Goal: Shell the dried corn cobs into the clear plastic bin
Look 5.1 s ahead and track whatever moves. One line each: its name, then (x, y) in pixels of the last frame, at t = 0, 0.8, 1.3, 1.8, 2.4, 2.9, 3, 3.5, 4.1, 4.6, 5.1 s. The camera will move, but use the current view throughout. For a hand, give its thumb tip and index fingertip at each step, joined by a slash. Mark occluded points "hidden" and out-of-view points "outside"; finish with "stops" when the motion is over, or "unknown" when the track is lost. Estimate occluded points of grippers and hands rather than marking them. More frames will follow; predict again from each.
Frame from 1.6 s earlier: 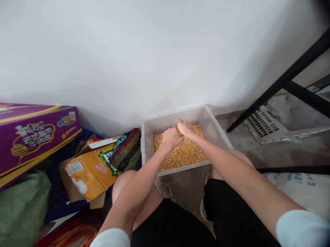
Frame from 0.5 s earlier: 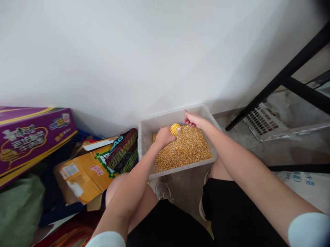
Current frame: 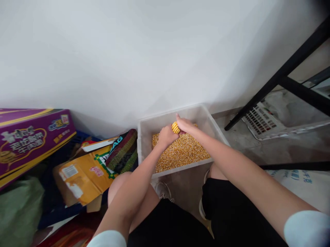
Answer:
dried yellow corn cob: (172, 132) (167, 135) (167, 134) (168, 130) (164, 133) (166, 131) (162, 132) (161, 132) (161, 134) (160, 133) (161, 138)
left hand: (178, 135)/(175, 130) (175, 133)/(175, 130) (177, 132)/(173, 127) (173, 135)/(172, 130) (173, 132)/(172, 126) (169, 136)/(169, 129) (167, 135)/(168, 128) (169, 132)/(171, 126) (168, 135)/(170, 129) (167, 134)/(168, 129) unknown
right hand: (176, 114)/(176, 127) (174, 114)/(174, 123) (173, 112)/(175, 125) (170, 116)/(173, 126) (173, 114)/(175, 126) (171, 119)/(174, 129) (171, 118)/(173, 128) (173, 119)/(174, 127) (173, 116)/(174, 126) (172, 120)/(174, 129) (170, 118)/(172, 127)

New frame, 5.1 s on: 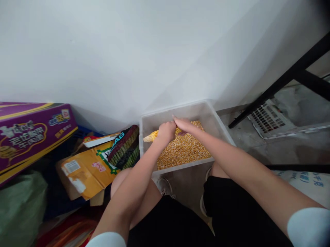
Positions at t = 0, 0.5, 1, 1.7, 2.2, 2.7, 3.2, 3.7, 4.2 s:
dried yellow corn cob: (163, 134) (163, 134) (162, 137) (170, 126) (179, 130) (180, 129) (179, 131) (179, 134) (176, 129)
right hand: (173, 115)/(175, 123) (174, 119)/(176, 126) (169, 117)/(171, 124) (191, 91)/(176, 101) (182, 95)/(168, 106) (184, 95)/(169, 108) (197, 91)/(166, 106) (183, 100)/(171, 112) unknown

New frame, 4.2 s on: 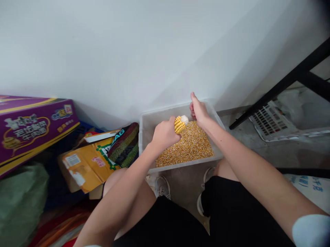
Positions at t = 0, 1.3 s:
left hand: (177, 133)/(176, 123) (178, 140)/(174, 129)

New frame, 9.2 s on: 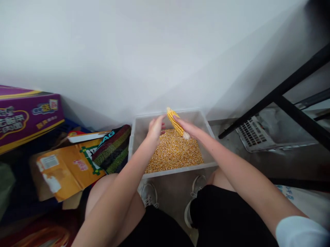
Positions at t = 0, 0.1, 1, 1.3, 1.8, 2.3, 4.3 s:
dried yellow corn cob: hidden (171, 128) (161, 129) (163, 129) (158, 122) (156, 124) (166, 127)
left hand: (166, 115)/(164, 119) (165, 114)/(165, 120) (162, 115)/(162, 118) (162, 115)/(161, 117) (156, 109)/(156, 112) (153, 112)/(151, 116) (168, 111)/(169, 114)

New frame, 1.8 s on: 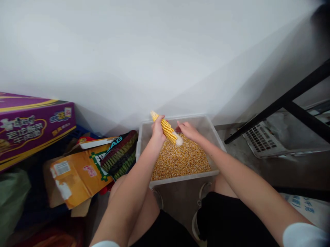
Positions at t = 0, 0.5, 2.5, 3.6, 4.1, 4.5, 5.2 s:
dried yellow corn cob: (167, 128) (164, 131) (175, 133) (173, 134) (173, 134) (179, 128) (180, 128)
left hand: (165, 116)/(164, 119) (162, 119)/(159, 122) (177, 118)/(177, 121) (172, 116)/(175, 119) (172, 116)/(174, 123) (178, 122)/(179, 131) (179, 122)/(182, 130)
right hand: (176, 120)/(176, 132) (168, 126)/(170, 139) unknown

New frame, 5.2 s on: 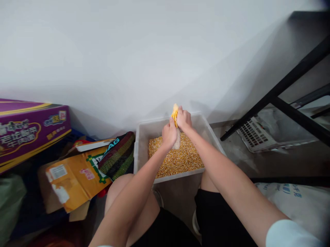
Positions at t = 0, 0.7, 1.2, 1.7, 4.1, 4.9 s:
dried yellow corn cob: (176, 126) (175, 129) (171, 132) (173, 127) (171, 130) (169, 132)
left hand: (174, 120)/(177, 128) (175, 124)/(176, 131) (169, 122)/(174, 129) (175, 125)/(173, 130) (166, 122)/(173, 128) (164, 122)/(171, 128)
right hand: (180, 106)/(175, 116) (181, 108)/(175, 118) (172, 112)/(172, 123) unknown

